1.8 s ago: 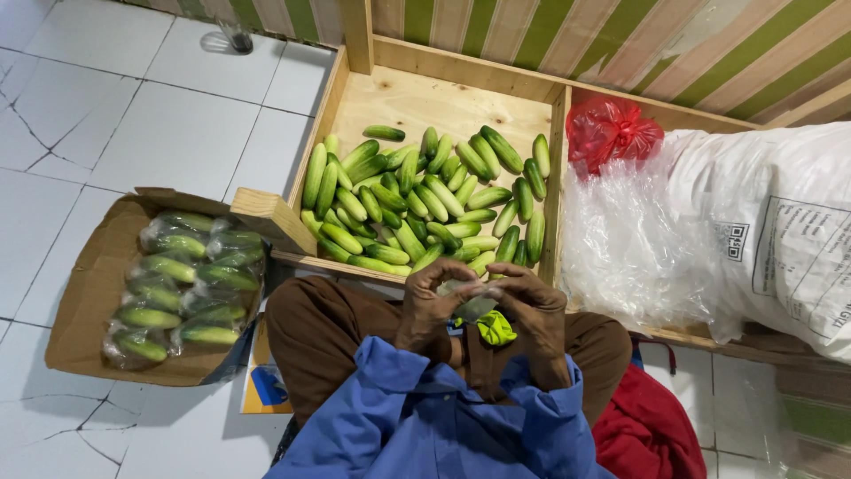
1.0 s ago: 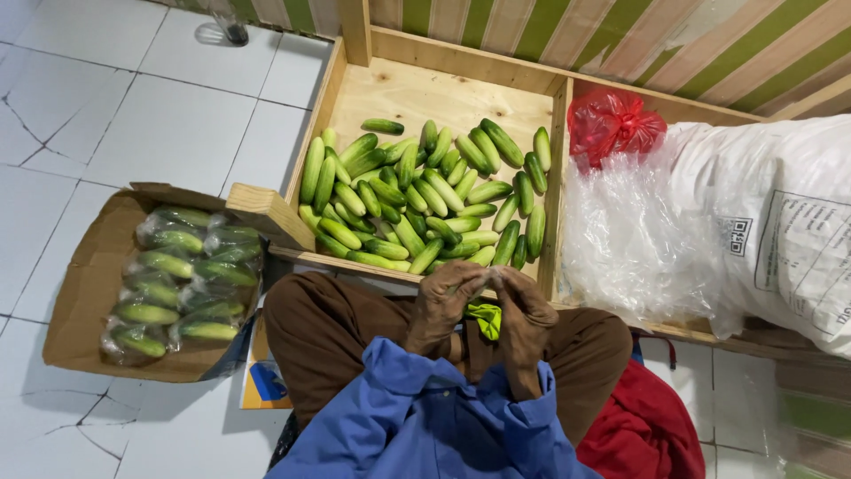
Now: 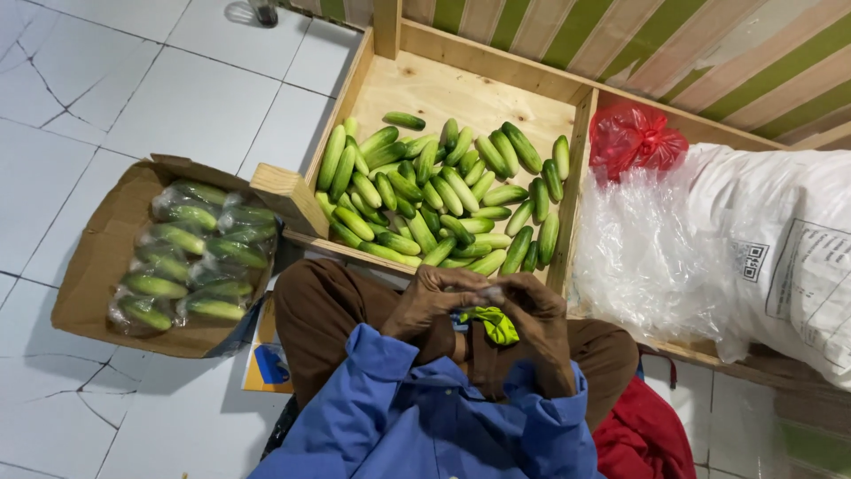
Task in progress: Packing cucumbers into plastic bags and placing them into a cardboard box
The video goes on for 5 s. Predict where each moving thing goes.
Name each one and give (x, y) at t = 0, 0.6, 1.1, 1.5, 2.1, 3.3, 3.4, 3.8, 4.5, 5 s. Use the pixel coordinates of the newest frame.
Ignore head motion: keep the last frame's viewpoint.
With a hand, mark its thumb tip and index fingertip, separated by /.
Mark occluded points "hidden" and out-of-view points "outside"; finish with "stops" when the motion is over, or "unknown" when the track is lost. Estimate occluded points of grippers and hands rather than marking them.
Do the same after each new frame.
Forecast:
clear plastic bag of cucumbers: (475, 301) (465, 306) (467, 303) (468, 228) (440, 257) (445, 255) (448, 255) (438, 262) (441, 256) (427, 260)
left hand: (484, 296)/(489, 287) (478, 288)/(480, 285) (490, 290)/(496, 286) (441, 244)/(460, 254) (441, 271)/(455, 280) (439, 241)/(446, 234) (446, 245)/(452, 235) (443, 236)/(440, 230) (441, 242)/(442, 237) (423, 238)/(428, 253)
right hand: (486, 298)/(488, 284) (517, 297)/(521, 269) (495, 292)/(496, 280) (488, 228)/(482, 215) (468, 305)/(461, 301) (456, 243)/(452, 242) (457, 239)/(456, 234) (446, 241)/(446, 237) (444, 249)/(440, 244) (432, 251)/(434, 245)

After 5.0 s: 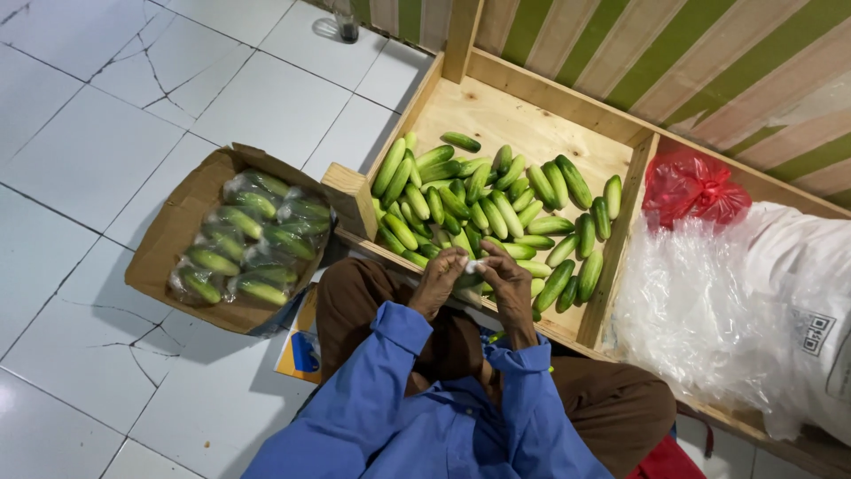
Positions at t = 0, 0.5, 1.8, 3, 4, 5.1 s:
clear plastic bag of cucumbers: (468, 277) (465, 280) (255, 290) (245, 297) (248, 301) (242, 306)
left hand: (466, 255)/(469, 271) (465, 271)/(458, 266) (225, 277)/(227, 283) (223, 285)/(216, 296) (209, 306)/(180, 286) (286, 263)/(288, 254)
right hand: (474, 269)/(477, 263) (468, 265)/(472, 266) (249, 328)/(242, 285) (260, 339)/(242, 295) (261, 336)/(246, 300) (297, 292)/(293, 268)

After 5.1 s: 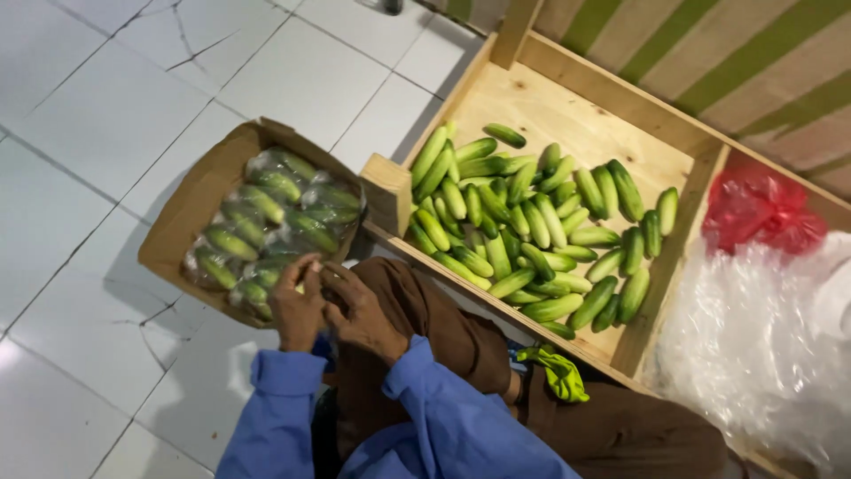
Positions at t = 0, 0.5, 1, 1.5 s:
short green cucumber: (472, 262) (472, 262) (499, 254) (551, 288)
left hand: (312, 264)/(314, 255) (469, 255)/(479, 242) (484, 262)/(472, 233) (512, 279)/(489, 258)
right hand: (323, 300)/(320, 273) (483, 281)/(485, 250) (486, 272)/(491, 252) (520, 307)/(529, 292)

